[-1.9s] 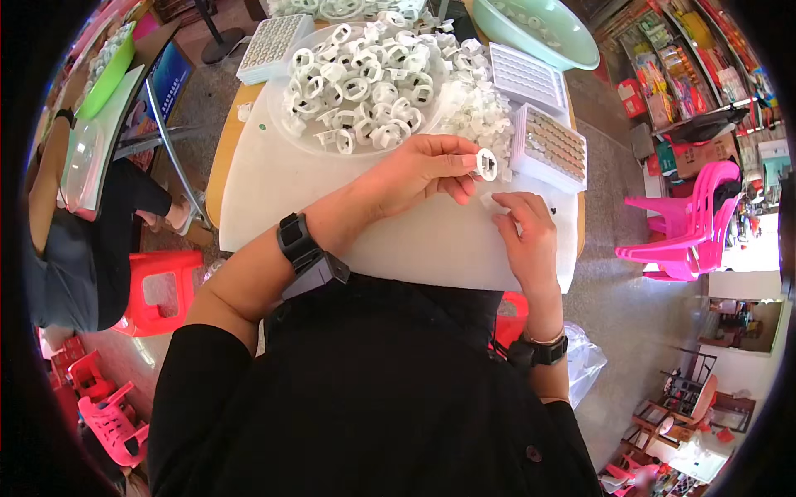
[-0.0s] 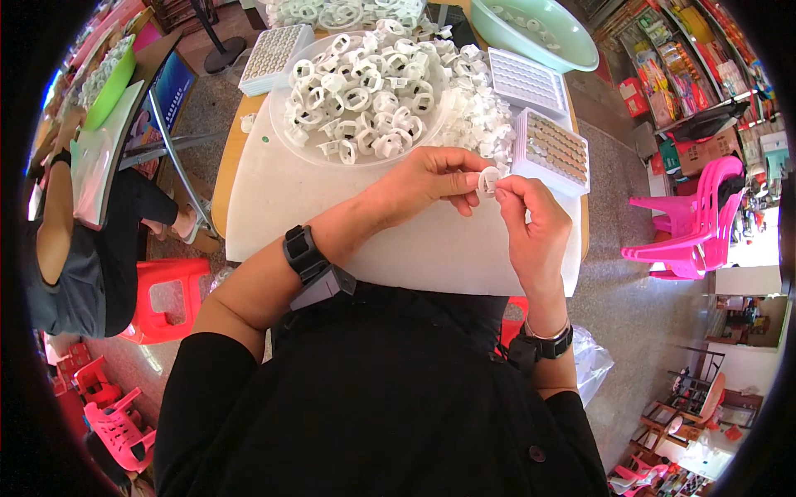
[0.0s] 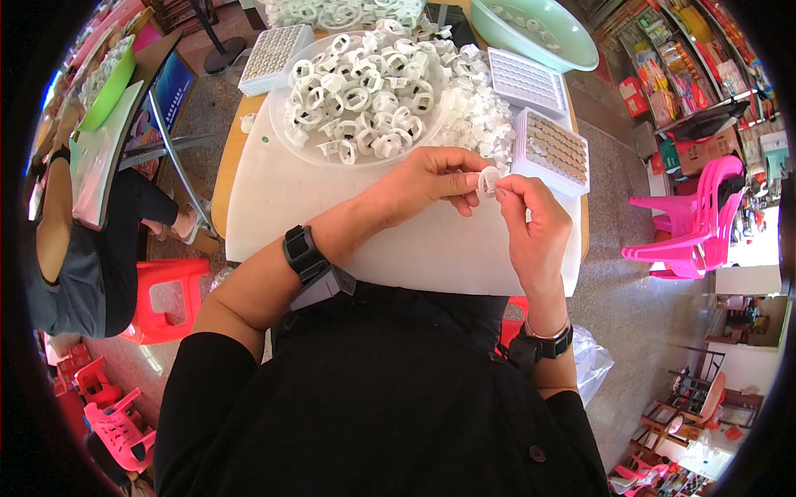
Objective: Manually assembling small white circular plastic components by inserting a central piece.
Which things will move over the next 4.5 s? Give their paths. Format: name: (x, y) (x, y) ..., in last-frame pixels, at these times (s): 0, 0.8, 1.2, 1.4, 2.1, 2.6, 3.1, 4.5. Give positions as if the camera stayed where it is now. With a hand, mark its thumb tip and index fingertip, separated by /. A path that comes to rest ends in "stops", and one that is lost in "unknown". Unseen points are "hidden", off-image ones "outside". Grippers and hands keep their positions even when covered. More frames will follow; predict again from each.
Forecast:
white plastic ring housing: (489, 181) (487, 183) (485, 178) (483, 178) (478, 180) (484, 184) (473, 182) hidden
left hand: (478, 178)/(489, 175) (477, 182)/(484, 173) (473, 182)/(480, 175) (473, 181)/(480, 178) (469, 181)/(470, 179) (476, 185)/(477, 181) (468, 186)/(467, 179) (470, 171)/(483, 176)
right hand: (506, 192)/(505, 183) (493, 189)/(499, 178) (489, 188)/(489, 171) (489, 185)/(487, 171) (481, 185)/(483, 175) (490, 190)/(487, 177) (479, 191)/(479, 179) (488, 132)/(489, 129)

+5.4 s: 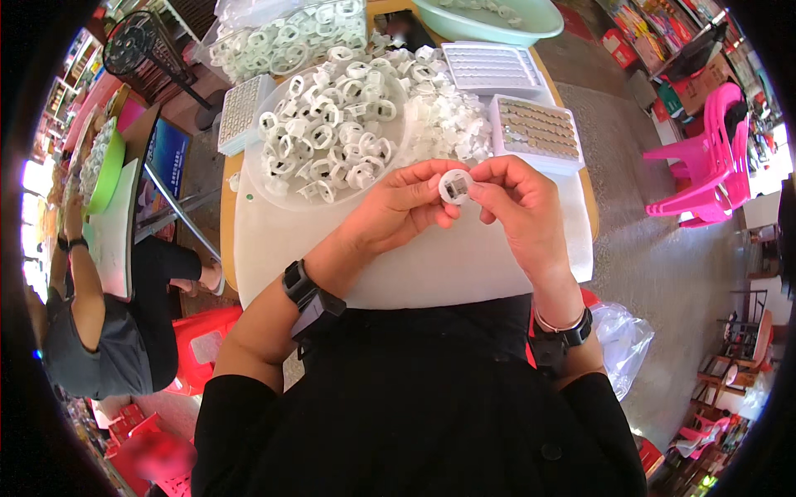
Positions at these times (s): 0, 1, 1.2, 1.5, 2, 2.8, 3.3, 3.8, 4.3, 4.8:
white plastic ring housing: (455, 186) (400, 176) (423, 174) (445, 181) (450, 192) (439, 180) (440, 180) (438, 178) (440, 179) (450, 189)
left hand: (433, 174)/(459, 168) (375, 172)/(415, 164) (397, 169)/(432, 156) (424, 179)/(446, 163) (434, 185)/(454, 176) (415, 178)/(444, 162) (417, 176)/(444, 164) (416, 175)/(442, 163) (419, 176)/(443, 163) (432, 182)/(453, 172)
right hand: (479, 185)/(476, 181) (453, 188)/(447, 181) (462, 187)/(457, 181) (469, 185)/(470, 176) (462, 199)/(467, 194) (475, 193)/(471, 173) (486, 181)/(485, 161) (493, 188)/(490, 174) (497, 191)/(495, 188) (472, 192)/(479, 188)

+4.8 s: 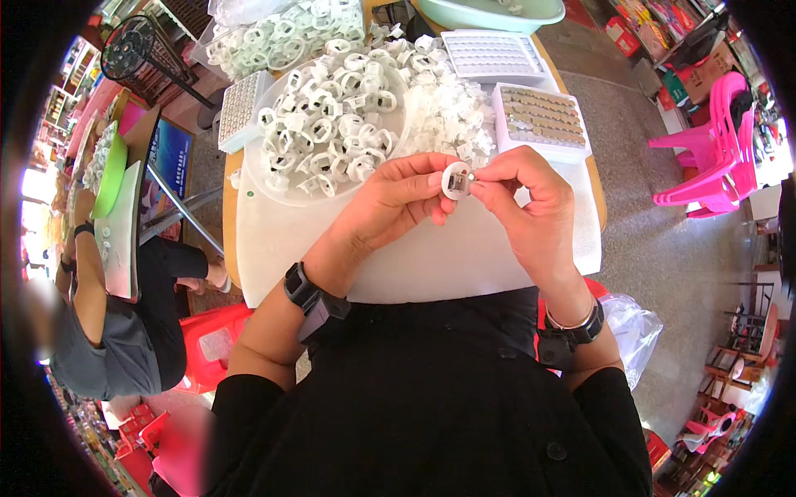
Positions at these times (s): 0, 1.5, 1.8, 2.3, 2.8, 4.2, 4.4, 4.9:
white plastic ring housing: (456, 180) (465, 201) (464, 186) (463, 189) (459, 178) (433, 150) (446, 158) (453, 171)
left hand: (438, 174)/(460, 163) (458, 194)/(476, 163) (447, 180)/(469, 162) (452, 182)/(468, 173) (445, 172)/(462, 165) (416, 154)/(442, 134) (424, 156)/(446, 139) (433, 167)/(455, 157)
right hand: (479, 183)/(486, 179) (477, 201)/(472, 185) (478, 193)/(469, 161) (474, 195)/(466, 169) (471, 196)/(478, 166) (485, 153)/(482, 149) (454, 177)/(454, 167) (457, 175)/(454, 160)

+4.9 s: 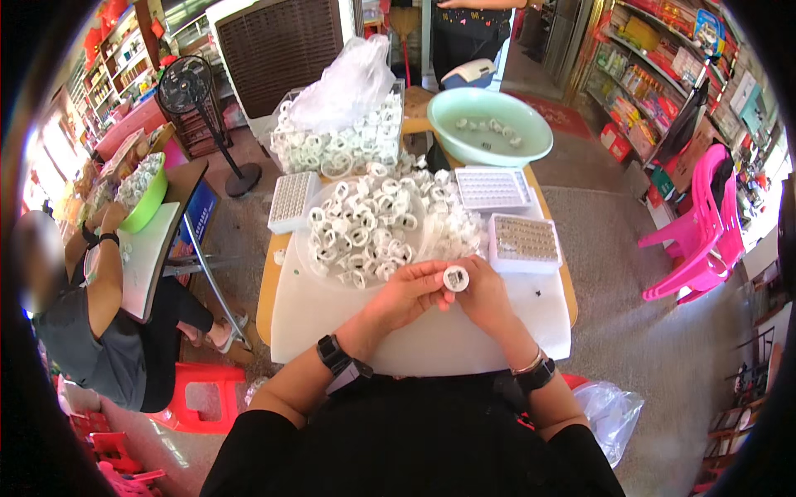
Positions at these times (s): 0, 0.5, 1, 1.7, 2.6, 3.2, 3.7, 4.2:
small white plastic cover: hidden hidden (478, 299) (482, 318) (485, 286) (466, 283) hidden hidden
left hand: (441, 274)/(457, 268) (439, 268)/(456, 263) (440, 272)/(457, 265) (443, 271)/(460, 266) (450, 277)/(463, 271) (450, 277)/(462, 273) (453, 278)/(463, 277) (456, 287)/(458, 278)
right hand: (457, 282)/(456, 270) (483, 271)/(480, 265) (487, 300)/(483, 296) (503, 311)/(509, 308) (494, 287)/(492, 280) (479, 290)/(477, 281) (474, 287)/(477, 274) (469, 289)/(470, 277)

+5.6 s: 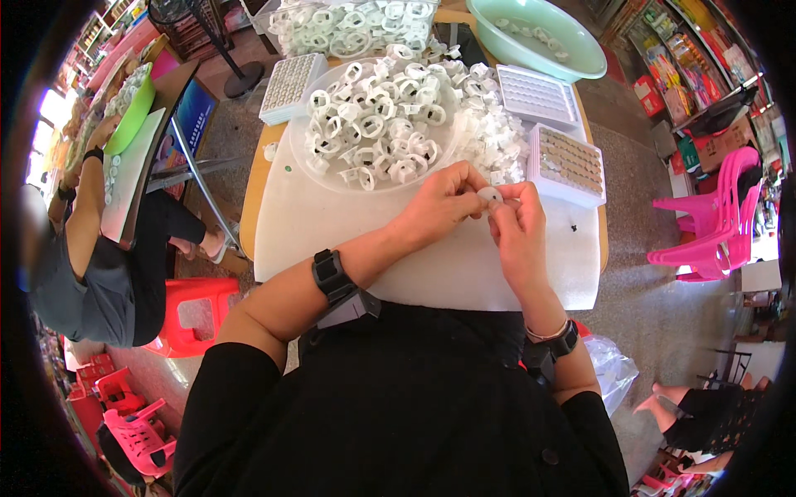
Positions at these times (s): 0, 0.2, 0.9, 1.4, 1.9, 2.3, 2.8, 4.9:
white plastic ring housing: (490, 198) (513, 201) hidden hidden hidden hidden hidden hidden
white plastic ring housing: hidden hidden hidden hidden (485, 104) (494, 186) (492, 193) hidden
left hand: (486, 199)/(483, 194) (491, 207)/(493, 206) (494, 216)/(495, 218) (498, 220)/(499, 219) (490, 203)/(497, 208) (477, 181)/(498, 176) (475, 188)/(493, 180) unknown
right hand: (496, 204)/(497, 197) (522, 196)/(519, 190) (477, 87)/(472, 85) (453, 60)/(452, 57) (498, 112)/(491, 101) (507, 204)/(508, 182) (515, 204)/(513, 189) (563, 172)/(564, 170)

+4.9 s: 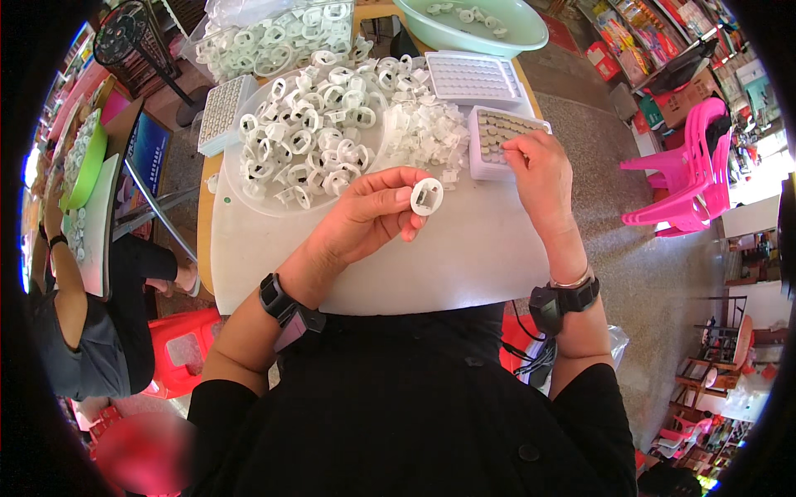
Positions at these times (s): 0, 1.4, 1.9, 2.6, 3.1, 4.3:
white plastic ring housing: hidden (428, 192) (431, 197) (434, 194) (439, 206) (437, 201)
silver button battery: hidden hidden (497, 139) (441, 191) hidden hidden
right hand: (513, 151)/(513, 148) (481, 173)/(480, 165) (507, 148)/(508, 146) (449, 197)/(451, 187) (449, 210)/(448, 194) (445, 207)/(440, 180)

